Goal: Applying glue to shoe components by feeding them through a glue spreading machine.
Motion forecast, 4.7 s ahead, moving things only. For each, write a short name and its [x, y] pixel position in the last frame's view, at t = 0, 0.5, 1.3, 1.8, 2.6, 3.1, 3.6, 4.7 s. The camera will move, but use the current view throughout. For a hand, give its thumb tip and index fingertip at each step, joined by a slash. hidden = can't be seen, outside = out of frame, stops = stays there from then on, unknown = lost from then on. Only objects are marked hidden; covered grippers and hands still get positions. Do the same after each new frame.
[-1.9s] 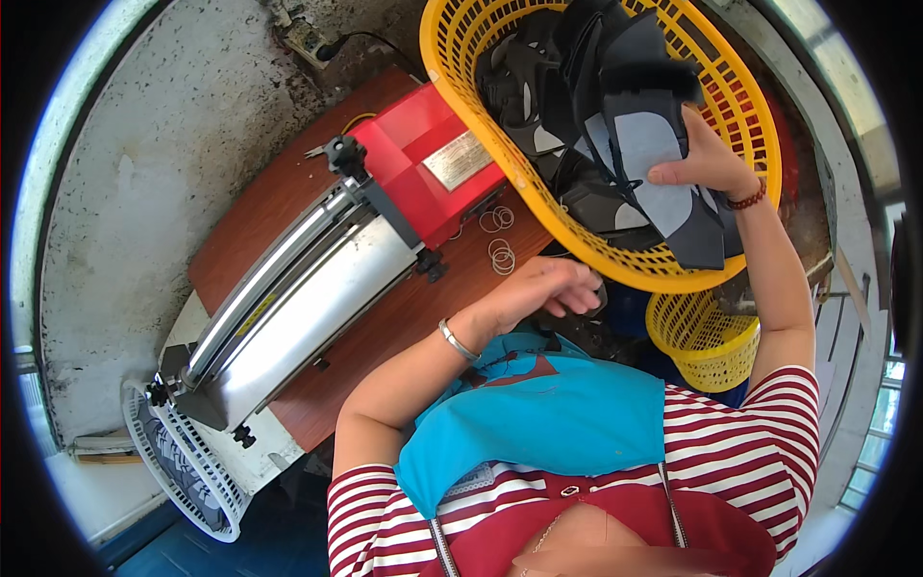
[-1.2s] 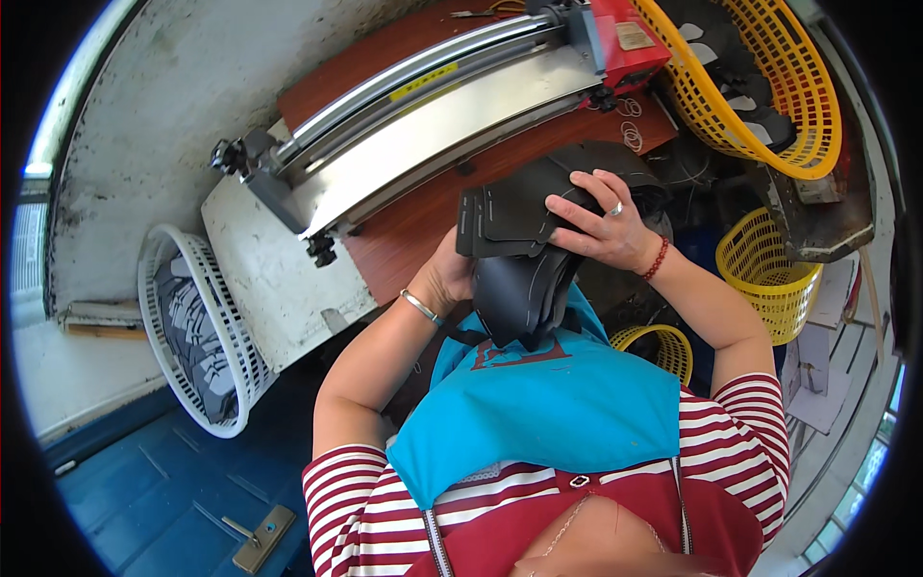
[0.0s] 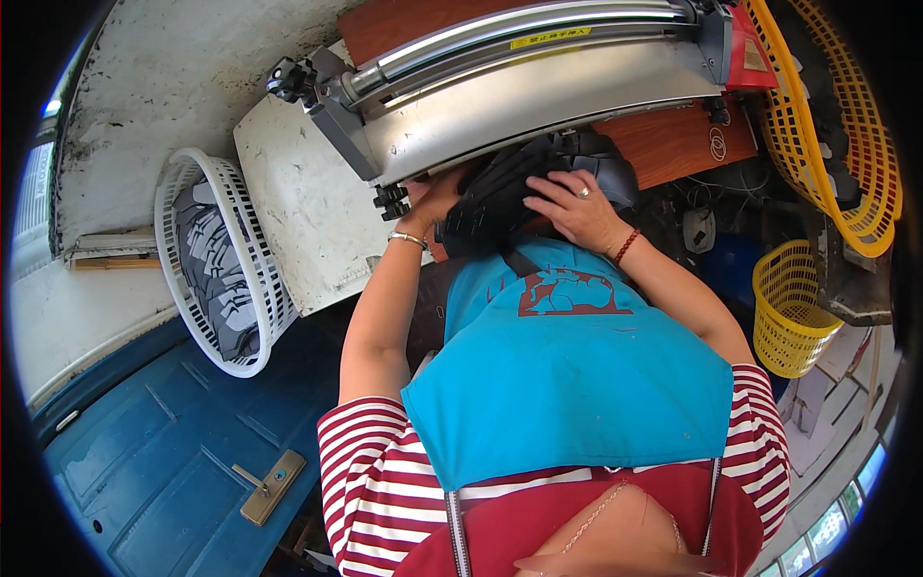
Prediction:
stack of black shoe pieces: [526, 188] [521, 187] [506, 175] stops
black and grey shoe piece: hidden hidden [549, 113] [588, 68] outside outside outside [409, 2]
black and grey shoe piece: hidden hidden hidden hidden [518, 160] [526, 114] [546, 91] outside
left hand: [483, 201]/[479, 161] [464, 215]/[463, 172] [452, 94]/[440, 81] outside outside outside outside outside
right hand: [552, 215]/[530, 200] [543, 230]/[521, 212] [629, 156]/[626, 145] [553, 220]/[531, 196] [597, 175]/[577, 150] [623, 137]/[605, 111] [627, 123]/[612, 95] [565, 215]/[561, 195]

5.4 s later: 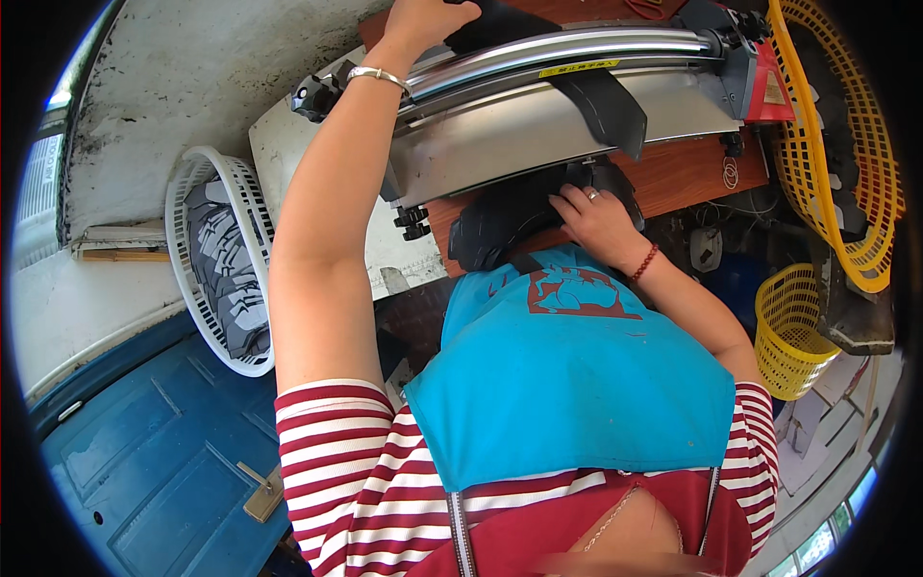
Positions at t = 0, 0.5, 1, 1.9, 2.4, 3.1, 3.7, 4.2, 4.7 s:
black and grey shoe piece: hidden hidden hidden outside outside [453, 25] [486, 32] [475, 24] [463, 16]
black and grey shoe piece: [594, 98] [566, 7] hidden hidden hidden hidden hidden hidden hidden
black and grey shoe piece: hidden [561, 132] [615, 86] hidden hidden hidden hidden hidden hidden
black and grey shoe piece: hidden hidden hidden hidden hidden hidden [559, 134] [604, 80] hidden
left hand: [456, 12]/[455, 10] outside [455, 30]/[465, 10] outside outside outside [476, 41]/[468, 43] [458, 32]/[455, 18] outside
right hand: [567, 224]/[557, 201] [631, 175]/[621, 158] [566, 202]/[556, 191] [491, 23]/outside [467, 13]/outside [543, 209]/[540, 188] [622, 179]/[616, 163] [524, 219]/[519, 205] [541, 224]/[535, 216]

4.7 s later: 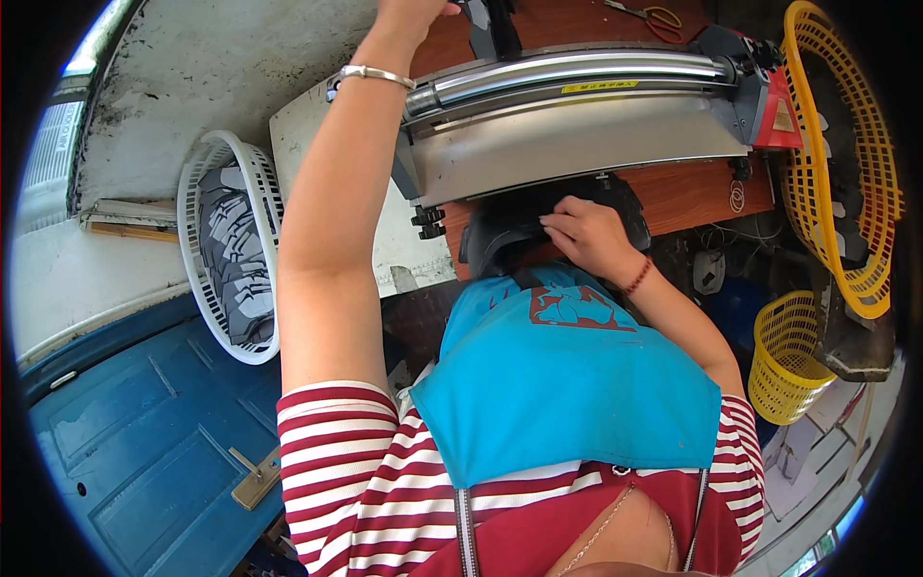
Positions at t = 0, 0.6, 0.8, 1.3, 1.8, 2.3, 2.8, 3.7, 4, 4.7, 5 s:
black and grey shoe piece: [493, 26] [504, 37] [500, 31] [484, 26] [474, 32] [492, 29] [493, 6] [476, 12] outside [171, 189] [189, 182]
black and grey shoe piece: [526, 213] [624, 116] [585, 44] hidden hidden hidden hidden hidden hidden hidden hidden
black and grey shoe piece: hidden hidden hidden hidden [567, 116] [573, 28] hidden hidden hidden hidden hidden
black and grey shoe piece: hidden hidden hidden hidden hidden hidden [579, 132] [550, 67] [540, 47] stops
left hand: outside [503, 53]/[499, 63] [484, 20]/[488, 14] outside [506, 54]/[496, 65] [482, 14]/[483, 7] [479, 29]/[490, 32] [473, 17]/[473, 13] outside [206, 172]/[206, 151] [285, 29]/[292, 12]
right hand: [552, 233]/[547, 225] [582, 167]/[579, 155] [549, 225]/[545, 215] [554, 221]/[553, 215] [618, 166]/[618, 160] [550, 217]/[548, 207] [624, 182]/[625, 173] [538, 226]/[532, 205] [543, 224]/[535, 205] [546, 222]/[543, 202] [548, 225]/[548, 207]

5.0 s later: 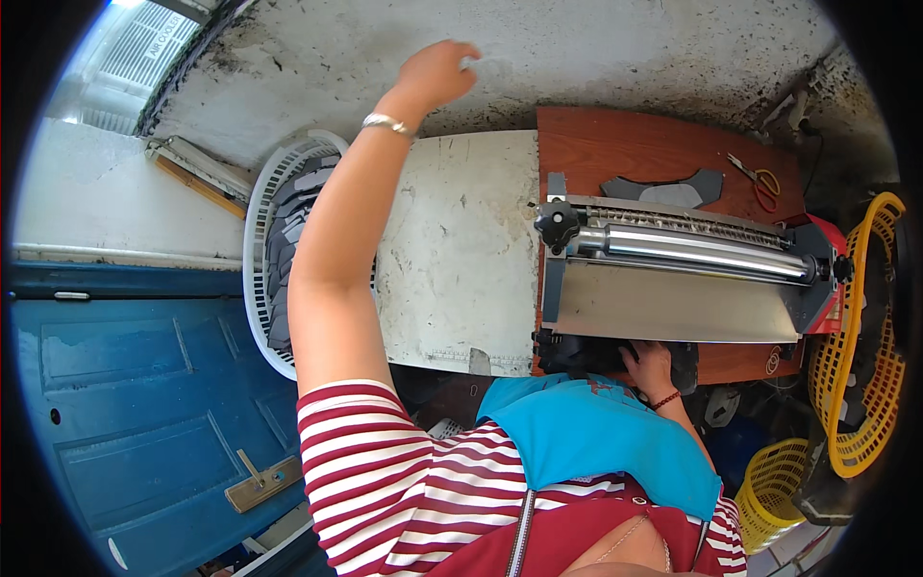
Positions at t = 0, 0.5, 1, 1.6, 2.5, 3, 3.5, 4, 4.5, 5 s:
black and grey shoe piece: [666, 190] [666, 190] [659, 197] [700, 184] [658, 160] [673, 209] [681, 196] [661, 195] [663, 192] [670, 194]
black and grey shoe piece: hidden hidden hidden hidden [641, 359] [704, 290] [733, 222] hidden hidden hidden
black and grey shoe piece: hidden hidden hidden hidden hidden hidden hidden hidden [631, 355] [721, 297]
left hand: [460, 75]/[469, 59] [613, 164]/[614, 158] [598, 192]/[595, 178] [669, 141]/[673, 154] [660, 126]/[652, 112] [663, 207]/[640, 208] [665, 147]/[671, 124] [651, 137]/[672, 106] [650, 154]/[655, 149] [654, 193]/[643, 192]
right hand: [621, 353]/[626, 337] [614, 355]/[619, 338] [609, 360]/[614, 336] [614, 348]/[617, 334] [658, 387]/[663, 379] [699, 327]/[704, 319] [627, 345]/[625, 332] [620, 361]/[624, 347] [646, 379]/[647, 373] [656, 349]/[660, 340]

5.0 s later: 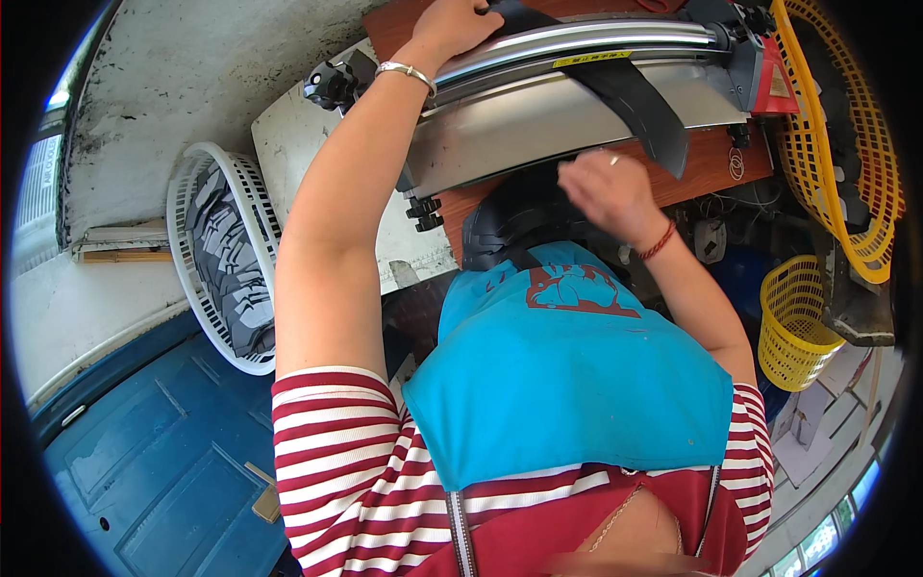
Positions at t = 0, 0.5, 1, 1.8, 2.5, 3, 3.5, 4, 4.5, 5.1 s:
black and grey shoe piece: [482, 5] outside outside outside [489, 5] [508, 16] [491, 6] outside [495, 10] outside
black and grey shoe piece: [627, 98] outside hidden hidden hidden hidden hidden hidden hidden hidden
black and grey shoe piece: hidden [541, 194] [627, 94] hidden hidden hidden hidden hidden hidden hidden
black and grey shoe piece: hidden hidden hidden [578, 99] [595, 1] hidden hidden hidden hidden hidden
black and grey shoe piece: hidden hidden hidden hidden hidden [595, 85] [592, 14] hidden hidden hidden
black and grey shoe piece: hidden hidden hidden hidden hidden hidden hidden [580, 94] [626, 66] hidden
left hand: [489, 23]/[479, 28] outside [486, 28]/[488, 31] [489, 7]/[485, 8] outside [493, 27]/[485, 39] outside [482, 17]/[493, 19] outside [491, 20]/[480, 22]
right hand: [568, 178]/[568, 165] [597, 215]/[596, 207] [580, 180]/[581, 170] [631, 139]/[634, 133] [562, 218]/[560, 210] [603, 131]/[602, 124] [544, 209]/[539, 198] [621, 140]/[619, 129] [540, 200]/[539, 194] [631, 159]/[635, 153]

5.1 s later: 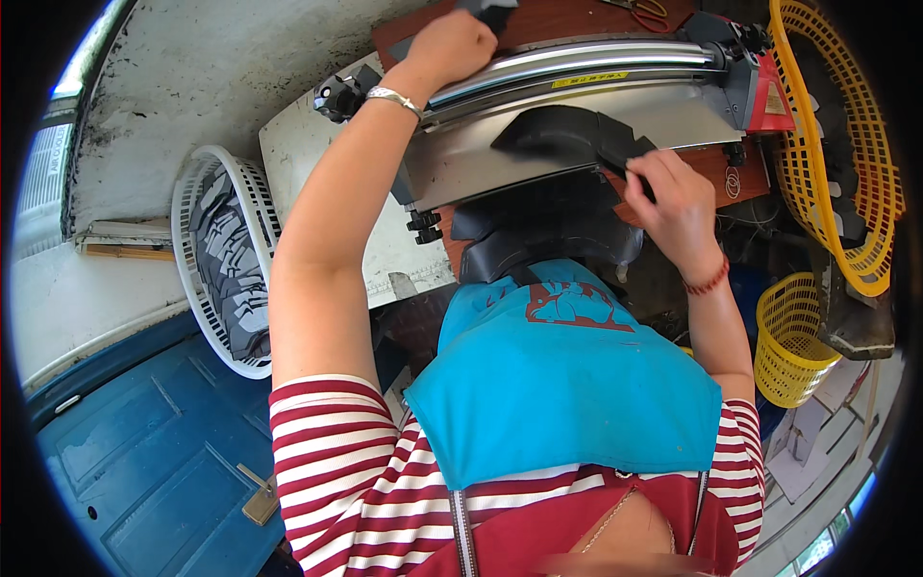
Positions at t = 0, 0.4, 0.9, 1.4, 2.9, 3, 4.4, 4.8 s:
black and grey shoe piece: [487, 14] [498, 24] [475, 31] [475, 30] [470, 33] [473, 31] [154, 165] [199, 205]
black and grey shoe piece: [574, 134] [530, 144] [530, 146] [528, 140] [543, 122] [553, 107] hidden hidden
left hand: [495, 39]/[485, 40] [498, 47]/[488, 52] [503, 50]/[489, 60] [511, 47]/[490, 63] [519, 50]/[494, 71] [520, 52]/[495, 66] [159, 177]/[145, 165] [255, 139]/[248, 126]
right hand: [625, 176]/[628, 170] [570, 191]/[568, 179] [556, 174]/[561, 155] [548, 178]/[562, 156] [563, 152]/[558, 134] [558, 134]/[553, 119] [553, 216]/[546, 207] [574, 225]/[566, 216]

